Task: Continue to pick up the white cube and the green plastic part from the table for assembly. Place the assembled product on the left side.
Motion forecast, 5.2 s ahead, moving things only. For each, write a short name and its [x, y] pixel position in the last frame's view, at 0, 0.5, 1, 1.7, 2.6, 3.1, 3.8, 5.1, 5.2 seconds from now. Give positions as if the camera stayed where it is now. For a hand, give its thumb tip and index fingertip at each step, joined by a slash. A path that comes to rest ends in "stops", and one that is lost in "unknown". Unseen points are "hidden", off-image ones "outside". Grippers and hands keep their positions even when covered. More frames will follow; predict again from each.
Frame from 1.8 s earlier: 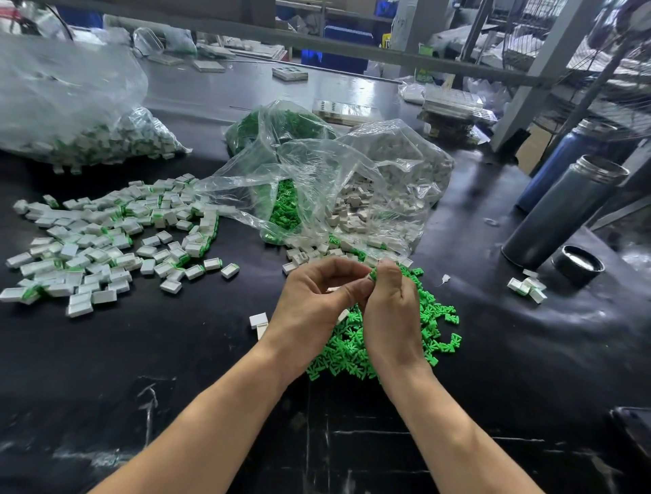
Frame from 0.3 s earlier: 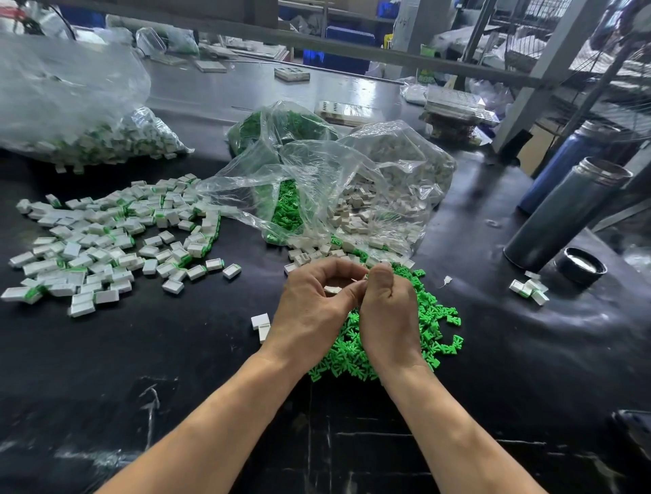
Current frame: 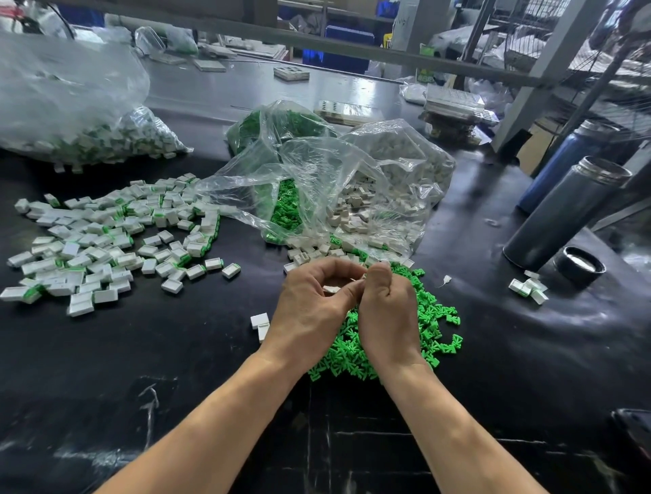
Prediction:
white cube with green insert: [364, 277] [354, 268] [348, 280] hidden [210, 256] stops
left hand: [368, 283]/[370, 277] [354, 272]/[351, 268] [359, 285]/[354, 275] [245, 263]/[242, 261] [307, 274]/[299, 280] [342, 278]/[334, 289] [349, 299]/[335, 295] [344, 290]/[343, 285] [344, 292]/[345, 287]
right hand: [383, 258]/[343, 287] [374, 252]/[358, 272] [357, 268]/[353, 275] [371, 282]/[371, 291] [356, 285]/[355, 283] [341, 289]/[340, 277] [358, 276]/[361, 270] [352, 280]/[350, 279] [353, 281]/[350, 280]

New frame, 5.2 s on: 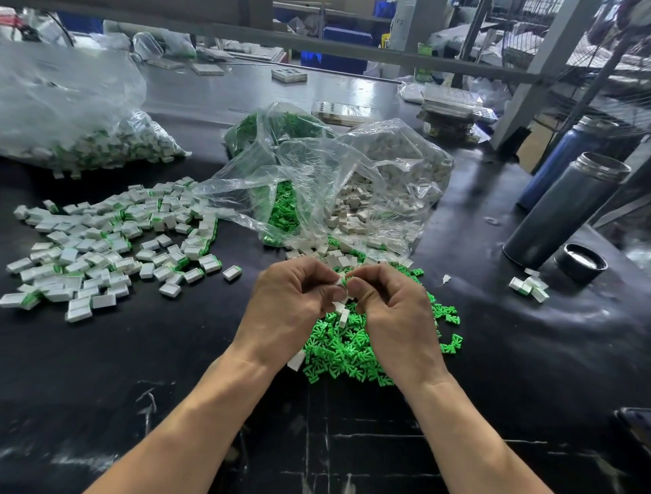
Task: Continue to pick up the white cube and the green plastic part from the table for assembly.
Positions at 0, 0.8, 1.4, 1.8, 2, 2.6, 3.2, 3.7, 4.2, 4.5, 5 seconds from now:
white cube: [339, 281] [336, 286] [357, 284] [361, 284] [359, 283] [362, 284] [362, 284] [360, 283] [345, 275] [338, 276] [345, 277]
green plastic clip: [344, 277] [354, 280] [363, 282] [366, 280] hidden hidden hidden hidden [350, 272] [344, 273] [350, 274]
left hand: [341, 293]/[342, 288] [333, 296]/[339, 288] [360, 292]/[354, 286] [367, 292]/[363, 287] [365, 291]/[364, 287] [369, 289]/[365, 284] [366, 289]/[368, 285] [367, 290]/[367, 287] [352, 279]/[349, 276] [345, 281]/[345, 278] [341, 284]/[346, 273]
right hand: [350, 282]/[347, 282] [346, 290]/[341, 291] [370, 254]/[339, 305] [378, 264]/[339, 299] [374, 267]/[332, 283] [373, 259]/[339, 294] [377, 263]/[336, 275] [376, 265]/[337, 277] [380, 248]/[355, 283] [350, 274]/[348, 271] [351, 277]/[350, 279]

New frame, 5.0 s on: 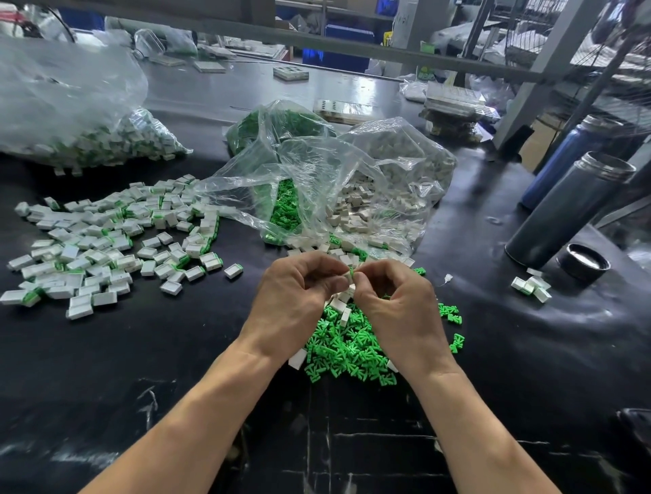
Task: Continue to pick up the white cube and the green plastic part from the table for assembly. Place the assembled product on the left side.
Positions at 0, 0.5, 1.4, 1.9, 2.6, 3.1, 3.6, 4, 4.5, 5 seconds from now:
white cube: [348, 276] [342, 276] [278, 278] [241, 270] [237, 274] stops
green plastic clip: [352, 273] [349, 274] [285, 275] hidden hidden hidden hidden hidden hidden hidden
white cube: hidden hidden hidden hidden [339, 307] [339, 277] [342, 277] [346, 272] [345, 276] [346, 284]
green plastic clip: hidden hidden hidden hidden hidden hidden [365, 268] [358, 269] [353, 274] [352, 284]
left hand: [343, 282]/[348, 272] [348, 287]/[349, 269] [290, 272]/[285, 271] [257, 267]/[243, 256] [355, 314]/[353, 301] [346, 276]/[342, 271] [341, 281]/[345, 278] [345, 277]/[349, 270] [344, 278]/[347, 274] [346, 289]/[351, 287]
right hand: [353, 275]/[352, 278] [352, 279]/[351, 273] [363, 278]/[361, 279] [370, 291]/[368, 290] [359, 305]/[360, 296] [363, 286]/[366, 289] [369, 273]/[366, 261] [364, 275]/[360, 268] [358, 280]/[357, 278] [356, 288]/[354, 288]

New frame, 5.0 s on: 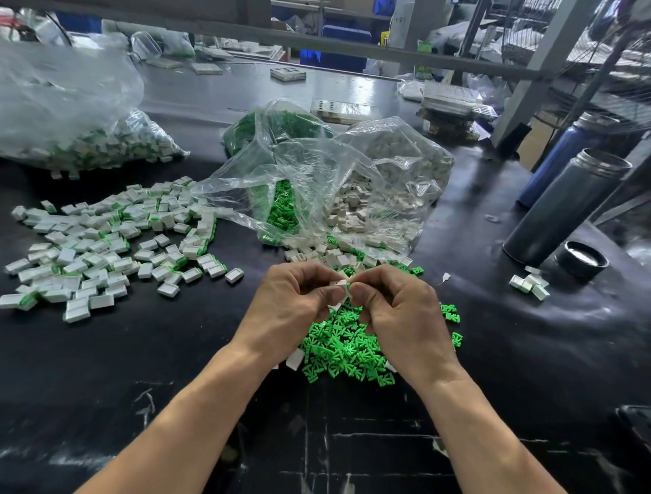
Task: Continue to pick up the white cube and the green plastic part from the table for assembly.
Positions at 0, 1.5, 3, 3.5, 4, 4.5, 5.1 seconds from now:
white cube: [343, 284] [341, 285] [342, 284] [341, 284] [342, 291] [340, 288] [339, 270]
green plastic clip: [349, 284] [345, 284] [346, 285] [346, 282] hidden hidden [345, 269]
left hand: [343, 289]/[347, 287] [339, 291]/[349, 291] [340, 294]/[346, 285] [337, 292]/[348, 283] [336, 298]/[348, 288] [325, 295]/[342, 287] [338, 279]/[343, 273]
right hand: [353, 288]/[350, 288] [351, 288]/[347, 287] [352, 289]/[350, 290] [352, 286]/[354, 287] [352, 293]/[352, 293] [346, 289]/[345, 293] [373, 252]/[348, 280]

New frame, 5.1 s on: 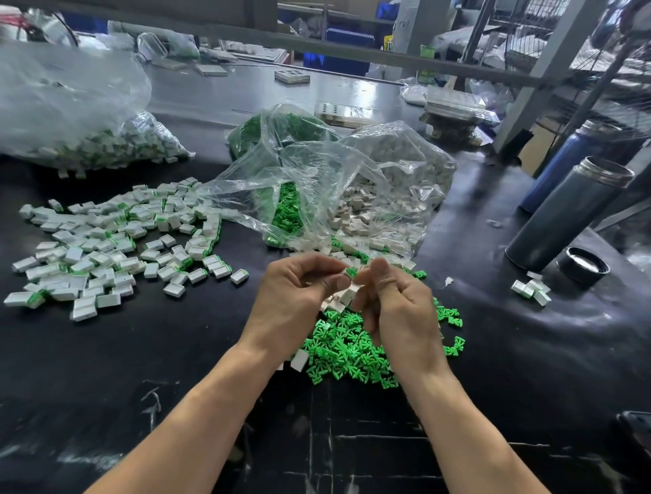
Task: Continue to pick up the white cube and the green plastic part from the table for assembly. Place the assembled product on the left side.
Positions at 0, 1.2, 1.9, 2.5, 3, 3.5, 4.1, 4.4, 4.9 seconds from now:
white cube: [345, 273] [368, 285] [363, 282] [348, 284] [253, 273] [242, 273] [227, 273] stops
green plastic clip: [351, 272] [372, 278] [370, 282] [352, 281] hidden hidden hidden hidden hidden
white cube: hidden hidden hidden hidden hidden hidden hidden [308, 295] [318, 287]
left hand: [344, 282]/[349, 276] [373, 292]/[371, 286] [366, 289]/[365, 283] [353, 287]/[355, 275] [256, 269]/[254, 264] [286, 273]/[287, 266] [306, 288]/[321, 279] [306, 292]/[325, 285] [308, 295]/[309, 290]
right hand: [379, 255]/[354, 283] [388, 263]/[346, 282] [386, 253]/[349, 298] [359, 276]/[355, 282] [369, 270]/[368, 284] [369, 285]/[370, 285] [365, 295]/[365, 298] [353, 307]/[357, 303] [347, 316]/[357, 316]

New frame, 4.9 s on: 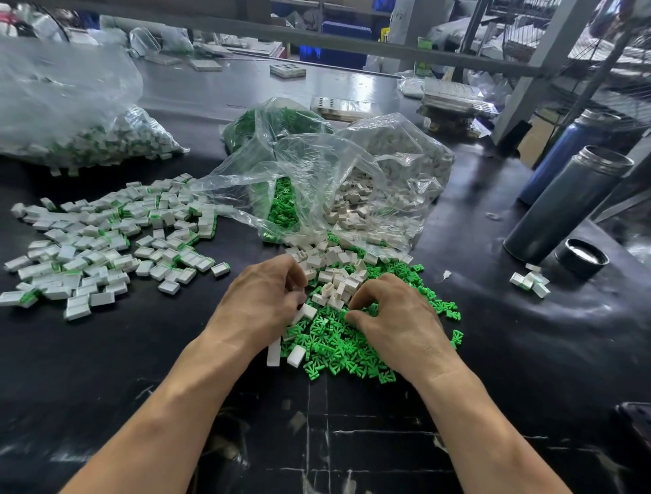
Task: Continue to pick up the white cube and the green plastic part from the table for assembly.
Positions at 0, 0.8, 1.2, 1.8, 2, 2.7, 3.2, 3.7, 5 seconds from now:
white cube: [314, 282] [334, 266] [340, 264] [341, 273] [342, 276] [342, 277] [344, 283] [343, 278] [367, 280]
green plastic clip: hidden [352, 268] [355, 264] [352, 271] [350, 273] [348, 271] [349, 280] hidden [372, 278]
left hand: [303, 291]/[304, 286] [340, 277]/[343, 258] [334, 269]/[351, 257] [334, 277]/[357, 276] [334, 277]/[354, 276] [339, 284]/[344, 282] [334, 291]/[348, 283] [332, 285]/[345, 278] [371, 289]/[370, 281]
right hand: [343, 311]/[354, 311] [360, 274]/[359, 264] [362, 271]/[364, 260] [356, 275]/[357, 264] [351, 277]/[353, 266] [350, 280]/[351, 279] [350, 287]/[350, 288] [350, 283]/[347, 283] [378, 254]/[336, 282]

